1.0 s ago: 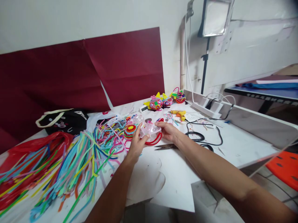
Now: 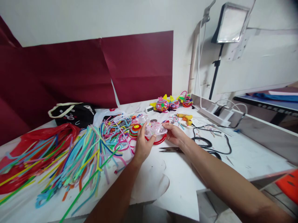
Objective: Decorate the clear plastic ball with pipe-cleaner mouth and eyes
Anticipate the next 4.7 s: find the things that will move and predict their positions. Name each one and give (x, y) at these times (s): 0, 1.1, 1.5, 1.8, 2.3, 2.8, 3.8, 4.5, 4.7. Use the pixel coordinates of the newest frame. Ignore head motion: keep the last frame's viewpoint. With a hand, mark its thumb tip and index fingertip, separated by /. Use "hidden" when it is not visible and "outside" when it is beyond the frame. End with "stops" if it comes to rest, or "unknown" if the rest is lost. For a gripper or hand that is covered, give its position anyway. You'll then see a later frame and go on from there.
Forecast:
clear plastic ball with pipe cleaners: (156, 131) (156, 130) (156, 128) (157, 128) (155, 128) (154, 128) (151, 128) (145, 126) (145, 126)
black-handled scissors: (180, 150) (180, 150) (180, 150) (180, 150) (180, 150) (180, 150) (180, 150) (185, 148) (186, 148)
left hand: (153, 135)/(147, 122) (154, 134)/(150, 123) (154, 133)/(149, 121) (154, 133)/(148, 120) (152, 132)/(147, 120) (150, 132)/(145, 119) (148, 132)/(141, 119) (144, 128)/(137, 119) (143, 128)/(137, 119)
right hand: (161, 126)/(163, 124) (161, 124)/(164, 123) (162, 121)/(164, 121) (163, 121)/(165, 120) (162, 121)/(164, 120) (161, 121)/(163, 121) (161, 119)/(161, 120) (196, 153)/(190, 149) (198, 153)/(190, 151)

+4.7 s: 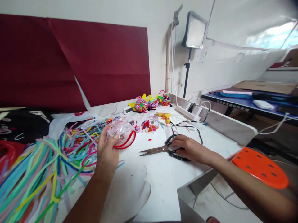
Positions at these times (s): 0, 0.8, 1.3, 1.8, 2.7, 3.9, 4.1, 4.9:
yellow hot glue gun: (164, 116) (164, 116) (164, 116) (162, 115) (153, 102) (159, 111) (158, 115) (166, 118)
left hand: (118, 134)/(110, 125) (114, 133)/(106, 125) (114, 133)/(106, 125) (115, 134)/(107, 124) (114, 135)/(107, 127) (119, 138)/(104, 122) (119, 139)/(104, 121) (125, 148)/(105, 123)
right hand: (177, 151)/(170, 151) (181, 149)/(174, 146) (171, 123)/(172, 123) (163, 116)/(165, 115) (156, 114)/(159, 114) (154, 124)/(157, 120) (155, 127)/(158, 123) (165, 129)/(165, 125)

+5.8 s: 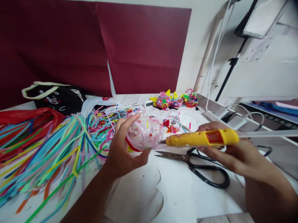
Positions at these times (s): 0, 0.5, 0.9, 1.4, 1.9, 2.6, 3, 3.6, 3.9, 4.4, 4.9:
yellow hot glue gun: (203, 139) (202, 139) (202, 136) (203, 135) (199, 138) (195, 142) (195, 143) (203, 134) (204, 131) (202, 129) (200, 132)
left hand: (148, 147)/(140, 115) (148, 146)/(141, 115) (148, 145)/(140, 114) (148, 146)/(139, 114) (149, 145)/(141, 115) (151, 146)/(146, 117) (150, 145)/(145, 117) (147, 145)/(137, 113) stops
right hand: (204, 149)/(198, 143) (204, 150)/(199, 146) (204, 148)/(199, 144) (205, 146)/(199, 143) (203, 149)/(198, 146) (200, 151)/(195, 147) (200, 152)/(195, 147) (203, 148)/(201, 143) (203, 145)/(200, 140) (202, 142)/(199, 135) (199, 144)/(197, 141)

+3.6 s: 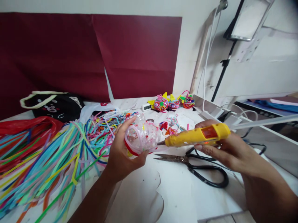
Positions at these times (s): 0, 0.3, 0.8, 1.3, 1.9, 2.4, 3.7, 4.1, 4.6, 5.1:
clear plastic ball with pipe cleaners: (142, 137) (143, 137) (146, 138) (148, 139) (148, 139) (147, 139) (146, 137) (145, 136) (136, 129) (134, 129)
yellow hot glue gun: (198, 135) (199, 133) (198, 131) (196, 133) (195, 134) (197, 132) (196, 126) (191, 121) (184, 129) (169, 163)
left hand: (145, 149)/(134, 118) (146, 150)/(133, 118) (145, 154)/(133, 117) (147, 154)/(135, 118) (150, 151)/(136, 118) (149, 150)/(135, 117) (145, 144)/(130, 115) (140, 141)/(129, 116) (128, 133)/(120, 116) (131, 133)/(118, 116)
right hand: (199, 149)/(197, 144) (198, 146)/(195, 141) (197, 143)/(195, 137) (195, 145)/(193, 142) (195, 147)/(194, 143) (197, 145)/(194, 139) (195, 138)/(191, 135) (189, 138)/(190, 129) (184, 135)/(186, 135) (173, 154)/(171, 147)

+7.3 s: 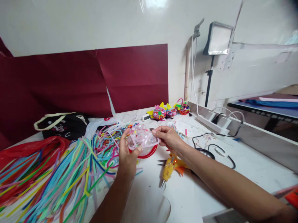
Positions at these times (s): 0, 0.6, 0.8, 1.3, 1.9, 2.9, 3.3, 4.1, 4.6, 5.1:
right hand: (151, 132)/(155, 135) (153, 135)/(156, 135) (153, 136)/(157, 136) (154, 136)/(158, 138) (155, 133)/(158, 139) (155, 134)/(160, 140) stops

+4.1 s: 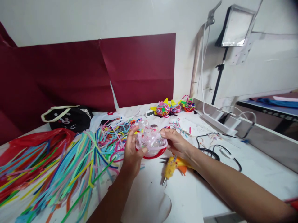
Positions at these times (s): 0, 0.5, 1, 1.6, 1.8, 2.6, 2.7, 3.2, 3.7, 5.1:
left hand: (147, 148)/(137, 127) (147, 148)/(137, 127) (148, 148)/(137, 128) (147, 147)/(138, 128) (146, 146)/(139, 128) (146, 145)/(139, 129) (146, 145)/(139, 129) (147, 145)/(137, 127) (148, 144)/(136, 128) (151, 146)/(141, 134)
right hand: (160, 134)/(163, 139) (160, 134)/(163, 138) (160, 134)/(163, 139) (160, 134)/(163, 139) (160, 134)/(163, 138) (160, 134)/(163, 137) (161, 134)/(164, 138) (158, 133)/(160, 135) (158, 134)/(160, 132) (155, 147)/(155, 138)

